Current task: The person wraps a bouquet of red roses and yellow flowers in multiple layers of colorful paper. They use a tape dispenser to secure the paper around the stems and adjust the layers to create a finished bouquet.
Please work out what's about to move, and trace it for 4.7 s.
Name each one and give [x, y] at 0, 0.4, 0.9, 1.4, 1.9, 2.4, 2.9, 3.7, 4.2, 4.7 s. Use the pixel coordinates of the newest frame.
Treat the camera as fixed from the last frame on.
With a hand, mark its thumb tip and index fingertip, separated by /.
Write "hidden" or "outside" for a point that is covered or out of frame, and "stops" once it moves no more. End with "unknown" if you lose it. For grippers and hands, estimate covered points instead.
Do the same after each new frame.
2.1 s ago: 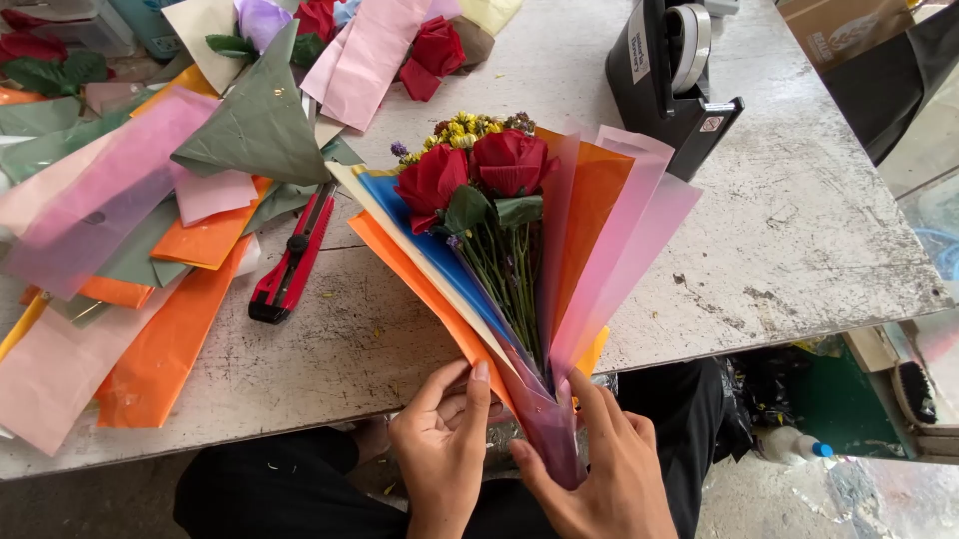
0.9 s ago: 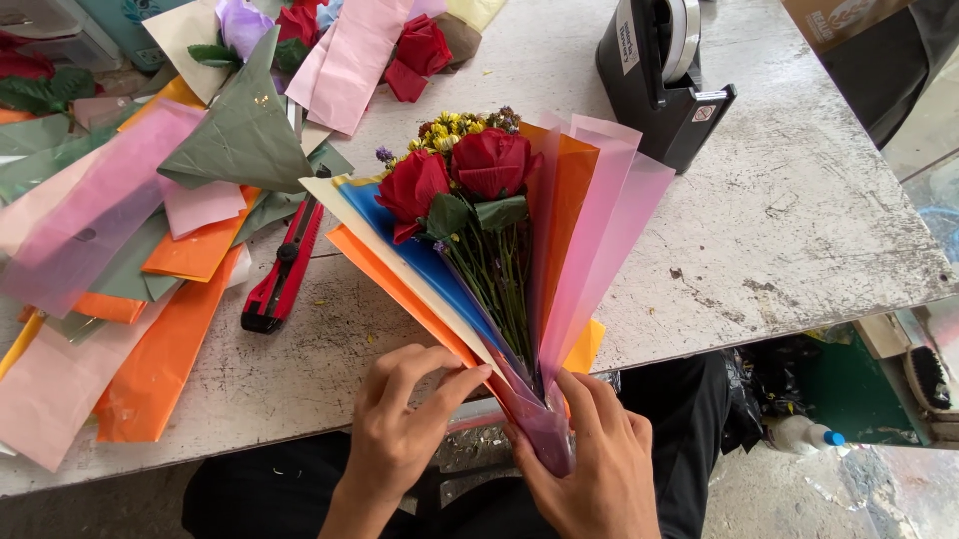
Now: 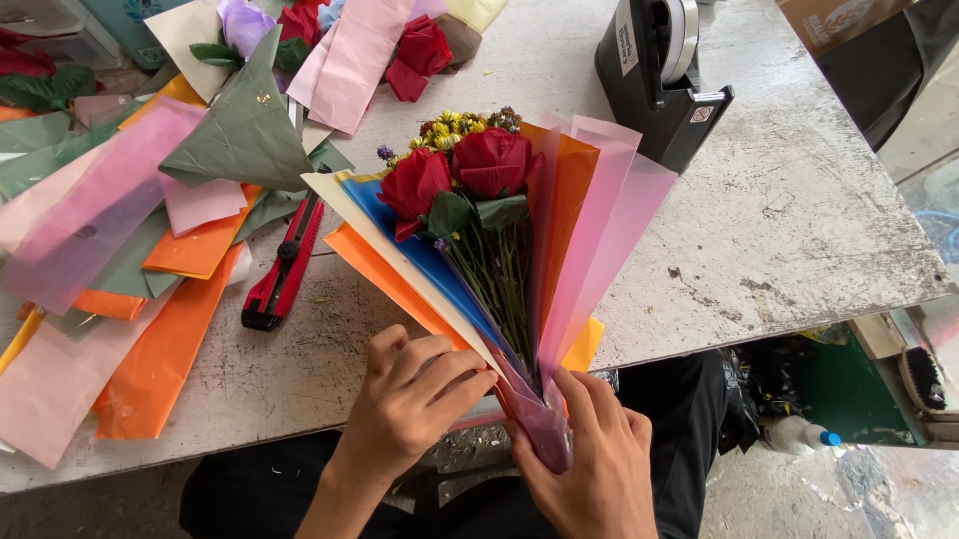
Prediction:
paper-wrapped bouquet of red roses and yellow flowers: [496, 262] [497, 263] [500, 264] [498, 264] [490, 272] [487, 273] [475, 273] [466, 277] [472, 274] [475, 274]
left hand: [489, 369]/[487, 375] [497, 356]/[488, 388] [542, 380]/[530, 394] [530, 380]/[529, 403] [521, 388]/[528, 403] [515, 390]/[512, 413] [506, 406]/[524, 412] [501, 418]/[519, 411] [503, 414]/[524, 409] [506, 411]/[524, 412]
right hand: [514, 431]/[546, 368] [514, 432]/[545, 370] [524, 438]/[542, 373] [608, 396]/[611, 391] [567, 379]/[578, 362] [570, 361]/[566, 352] [576, 366]/[568, 350] [560, 376]/[547, 367] [570, 393]/[546, 375] [586, 378]/[561, 350]

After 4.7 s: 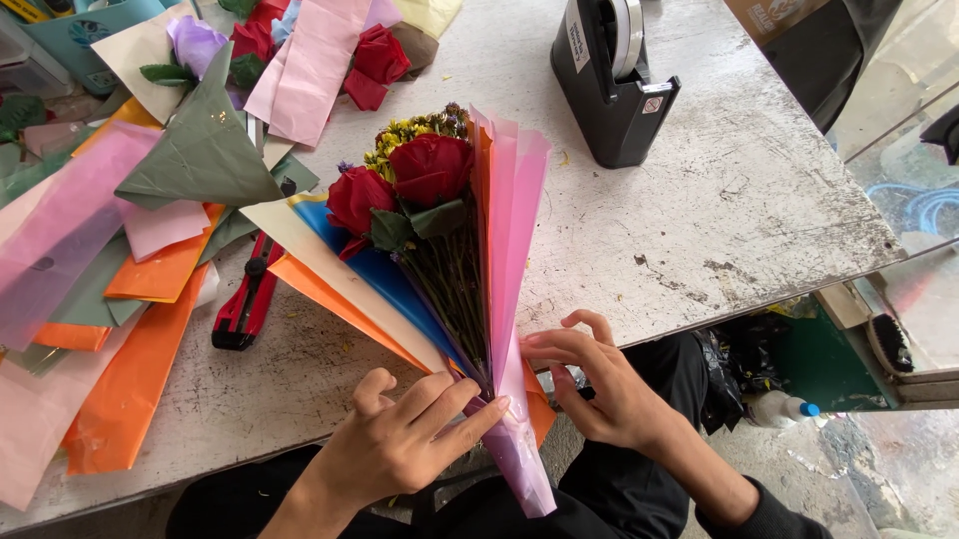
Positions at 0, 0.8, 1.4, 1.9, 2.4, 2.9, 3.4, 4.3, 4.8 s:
paper-wrapped bouquet of red roses and yellow flowers: [442, 275] [446, 273] [447, 272] [447, 269] [455, 269] [467, 258] stops
left hand: [481, 407]/[499, 406] [477, 403]/[497, 405] [481, 403]/[501, 402] [498, 394]/[516, 393] [515, 385]/[527, 388] [538, 380]/[541, 378] [503, 378]/[535, 367] [425, 333]/[436, 378] [404, 323]/[427, 380]
right hand: [558, 368]/[532, 343] [554, 367]/[550, 370] [528, 383]/[514, 377] [543, 370]/[525, 363] [554, 361]/[533, 364] [519, 434]/[542, 362] [509, 408]/[547, 359] stops

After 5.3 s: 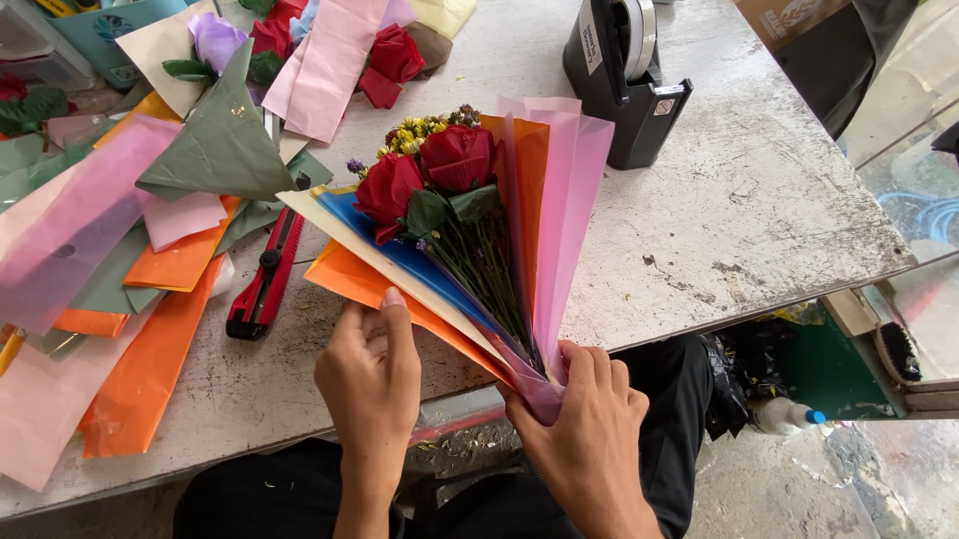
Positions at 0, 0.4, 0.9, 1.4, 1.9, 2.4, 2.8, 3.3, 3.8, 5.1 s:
paper-wrapped bouquet of red roses and yellow flowers: [478, 252] [477, 252] [476, 251] [470, 250] [473, 250] [473, 241] [480, 232] [480, 231] [477, 229] [494, 214]
left hand: [393, 296]/[399, 345] [399, 299]/[380, 255] [406, 313]/[375, 268] [402, 316]/[410, 316] [394, 310]/[408, 312] [516, 387]/[572, 341] [530, 325]/[565, 312] [568, 337]/[557, 333] [570, 335]/[564, 337] [607, 289]/[609, 302]
right hand: [508, 397]/[558, 351] [501, 398]/[558, 351] [507, 395]/[558, 349] [502, 396]/[555, 350] [499, 398]/[555, 350] [538, 386]/[563, 341] [555, 372]/[577, 350] [562, 374]/[592, 375] [568, 373]/[600, 375] [680, 298]/[757, 240]

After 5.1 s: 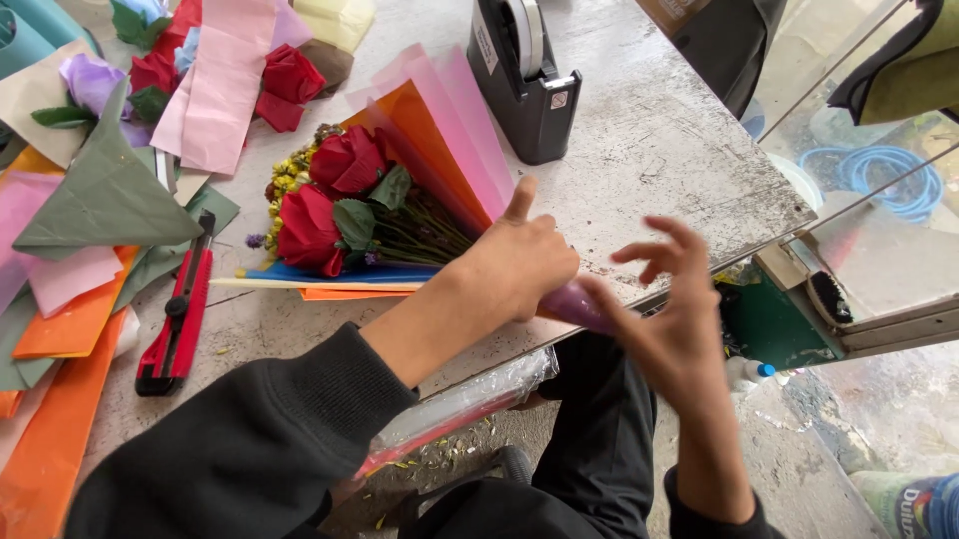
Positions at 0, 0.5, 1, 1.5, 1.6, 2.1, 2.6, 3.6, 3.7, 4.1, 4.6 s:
paper-wrapped bouquet of red roses and yellow flowers: [402, 228] [423, 194] [427, 181] [422, 182] [423, 181] [416, 171] [413, 166] [413, 162] [415, 161] [410, 159] [402, 157]
strip of clear tape: hidden hidden [552, 67] [599, 101] [610, 121] [594, 162] [595, 162] [586, 172] [587, 170] [571, 170] [567, 163]
left hand: [525, 286]/[529, 299] [549, 229]/[552, 230] [655, 203]/[552, 218] [541, 207]/[560, 194] [539, 208]/[558, 194] [537, 211]/[549, 185] [537, 209]/[544, 182] [538, 203]/[537, 177] [537, 205]/[538, 178] [538, 205]/[528, 180] [529, 204]/[536, 172]
right hand: [582, 288]/[646, 221] [568, 39]/[573, 61] [545, 55]/[565, 62] [640, 129]/[624, 155] [655, 163]/[637, 185] [626, 245]/[620, 248] [627, 245]/[620, 249] [611, 281]/[606, 281] [612, 279]/[607, 279] [584, 279]/[577, 287] [573, 256]/[571, 272]

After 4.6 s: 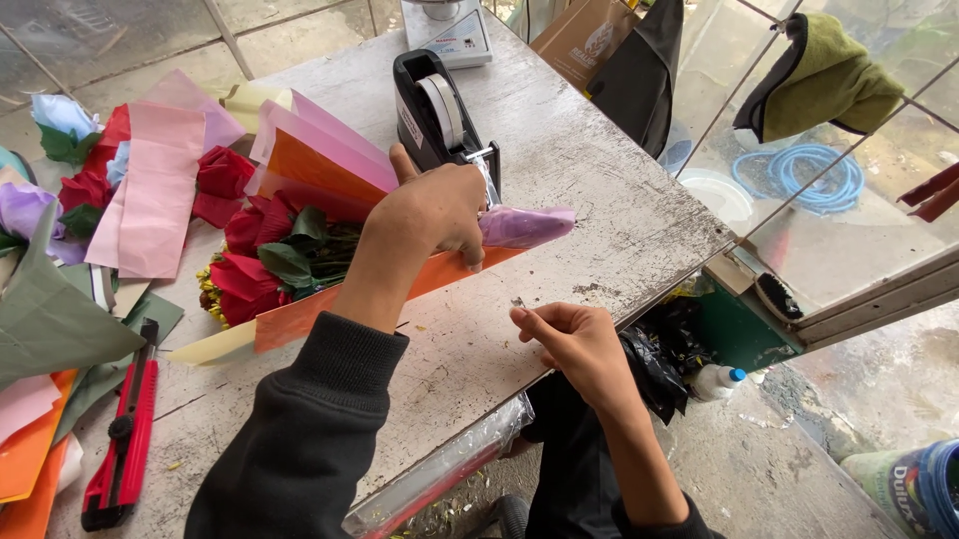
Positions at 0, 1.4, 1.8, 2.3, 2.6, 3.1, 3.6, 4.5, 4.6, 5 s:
strip of clear tape: [496, 228] [490, 195] [489, 196] [488, 195] [487, 186] [486, 183] [490, 182] [484, 165] stops
right hand: [514, 314]/[518, 327] [516, 246]/[508, 231] [515, 245]/[501, 222] [516, 253]/[501, 229] [497, 245]/[489, 234] [493, 216]/[479, 195] [502, 211]/[483, 187] [513, 158]/[481, 162] [520, 149]/[484, 149] [484, 169]/[484, 158]

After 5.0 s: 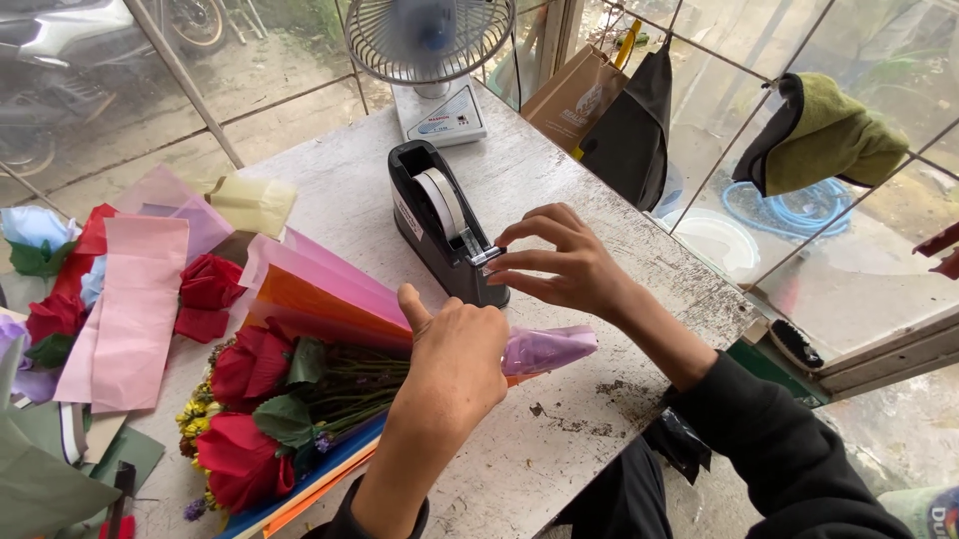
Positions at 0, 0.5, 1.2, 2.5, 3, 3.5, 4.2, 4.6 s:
paper-wrapped bouquet of red roses and yellow flowers: [345, 374] [345, 375] [349, 382] [341, 396] [313, 404] [308, 406] [303, 403] [301, 402]
strip of clear tape: [491, 281] [496, 284] [494, 286] [514, 332] hidden hidden hidden hidden
left hand: [482, 379]/[495, 350] [483, 387]/[495, 360] [494, 398]/[504, 367] [489, 417]/[503, 390] [465, 411]/[473, 424] [458, 404]/[469, 416] [446, 397]/[462, 399] [440, 399]/[463, 401]
right hand: [492, 279]/[492, 270] [494, 266]/[498, 273] [495, 276]/[496, 273] [511, 305]/[515, 304] [539, 377]/[538, 361] [533, 442]/[535, 438] [515, 423]/[513, 420] [521, 426]/[517, 421]

